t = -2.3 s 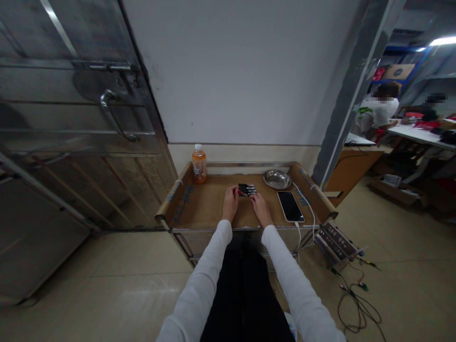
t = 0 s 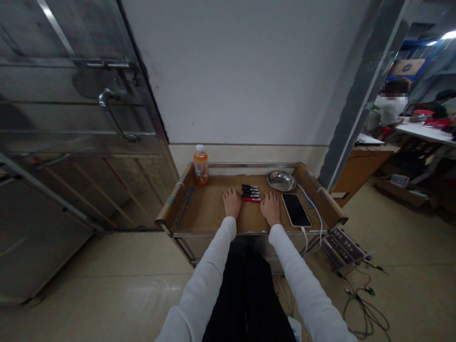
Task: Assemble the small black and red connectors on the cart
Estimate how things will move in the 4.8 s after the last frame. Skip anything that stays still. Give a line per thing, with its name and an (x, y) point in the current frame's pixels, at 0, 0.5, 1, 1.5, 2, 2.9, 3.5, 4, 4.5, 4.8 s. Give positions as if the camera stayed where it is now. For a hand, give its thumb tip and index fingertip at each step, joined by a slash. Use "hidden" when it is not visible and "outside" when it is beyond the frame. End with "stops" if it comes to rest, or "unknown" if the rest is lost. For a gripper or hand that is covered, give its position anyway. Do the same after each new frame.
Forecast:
left hand: (236, 195)/(236, 193) (236, 196)/(237, 193) (236, 196)/(237, 194) (237, 197)/(238, 195) (248, 204)/(251, 203) (248, 198)/(251, 196) (250, 199)/(251, 196) (250, 202)/(253, 199) (250, 199)/(250, 197) (249, 198)/(250, 196)
right hand: (265, 200)/(266, 193) (264, 200)/(265, 195) (264, 200)/(264, 195) (265, 200)/(265, 195) (257, 202)/(255, 201) (255, 199)/(252, 198) (255, 201)/(250, 198) (257, 198)/(254, 194) (260, 197)/(256, 195) (254, 201)/(249, 191)

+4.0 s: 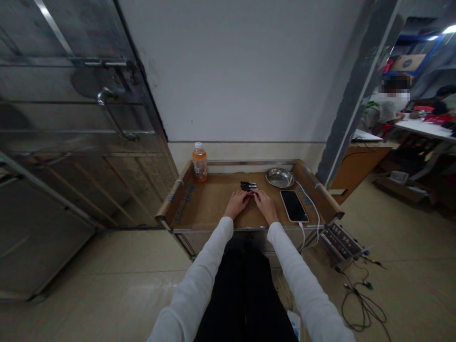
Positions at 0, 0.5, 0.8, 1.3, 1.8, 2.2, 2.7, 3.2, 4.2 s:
red-capped marker pen: (249, 194) (251, 194) (247, 192) (234, 192) (229, 190) stops
left hand: (248, 199)/(251, 196) (249, 196)/(249, 194) (247, 195)/(249, 193) (234, 191)/(235, 191) (233, 193)/(235, 191) (243, 196)/(246, 194) (246, 197)/(247, 197) (247, 197)/(249, 197) (248, 197)/(252, 190)

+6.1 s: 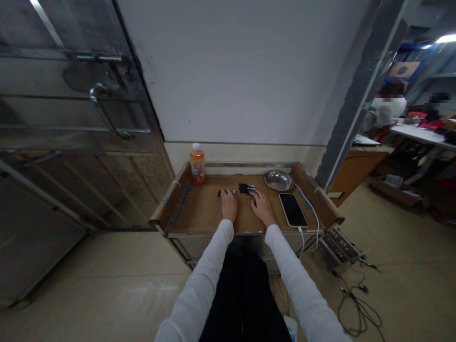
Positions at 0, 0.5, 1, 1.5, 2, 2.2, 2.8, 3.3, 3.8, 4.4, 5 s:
black-capped marker pen: (247, 192) (247, 192) (247, 192) (247, 192) (249, 192) (249, 193) (249, 196) (241, 192) (227, 196) stops
left hand: (234, 194)/(234, 192) (245, 197)/(248, 196) (246, 198)/(247, 198) (248, 199)/(249, 198) (247, 197)/(251, 194) (246, 197)/(250, 189) (248, 198)/(247, 196) (242, 194)/(243, 191) (228, 198)/(228, 195) (236, 196)/(236, 190) (243, 195)/(244, 191)

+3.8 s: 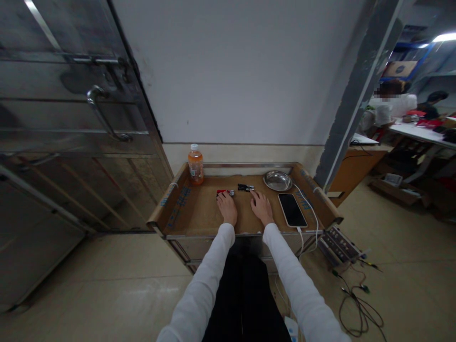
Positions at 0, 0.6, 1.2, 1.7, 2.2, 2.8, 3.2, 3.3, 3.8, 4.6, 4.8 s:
left hand: (226, 199)/(226, 195) (235, 197)/(235, 191) (241, 196)/(243, 192) (245, 197)/(246, 196) (248, 198)/(249, 197) (247, 198)/(251, 196) (247, 196)/(250, 193) (247, 196)/(250, 193) (246, 195)/(249, 188) (248, 198)/(247, 197) (247, 197)/(247, 195)

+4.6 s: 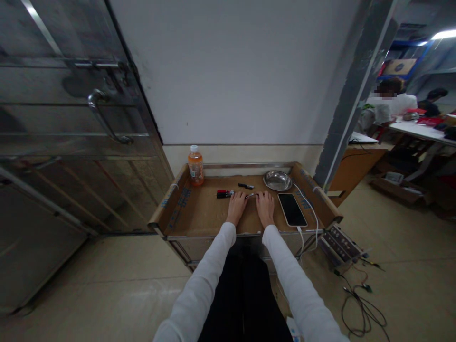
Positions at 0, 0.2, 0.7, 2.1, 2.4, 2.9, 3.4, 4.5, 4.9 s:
black-capped marker pen: (250, 196) (247, 195) (228, 198) (223, 200) stops
left hand: (248, 199)/(247, 197) (247, 198)/(247, 196) (226, 201)/(227, 199) (246, 197)/(249, 195) (245, 196)/(246, 195) (244, 196)/(243, 195) (242, 197)/(244, 196) (249, 199)/(251, 188) (250, 198)/(253, 192)

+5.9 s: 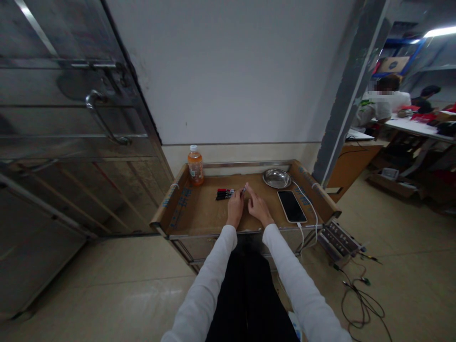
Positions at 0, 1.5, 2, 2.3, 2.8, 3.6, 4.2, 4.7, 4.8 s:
black-capped marker pen: (241, 192) (224, 201) (224, 202) (224, 202) (224, 202) (222, 202) (246, 197) (249, 193) (250, 193)
left hand: (242, 194)/(243, 191) (235, 200)/(232, 194) (244, 202)/(249, 200) (244, 202)/(249, 199) (243, 201)/(249, 199) (234, 197)/(233, 194) (243, 201)/(247, 198) (238, 198)/(238, 191) (240, 199)/(241, 191)
right hand: (252, 201)/(246, 185) (252, 200)/(249, 194) (252, 200)/(249, 194) (252, 200)/(249, 194) (252, 200)/(249, 194) (252, 199)/(249, 194) (250, 201)/(245, 194) (253, 197)/(251, 195) (254, 197)/(252, 194)

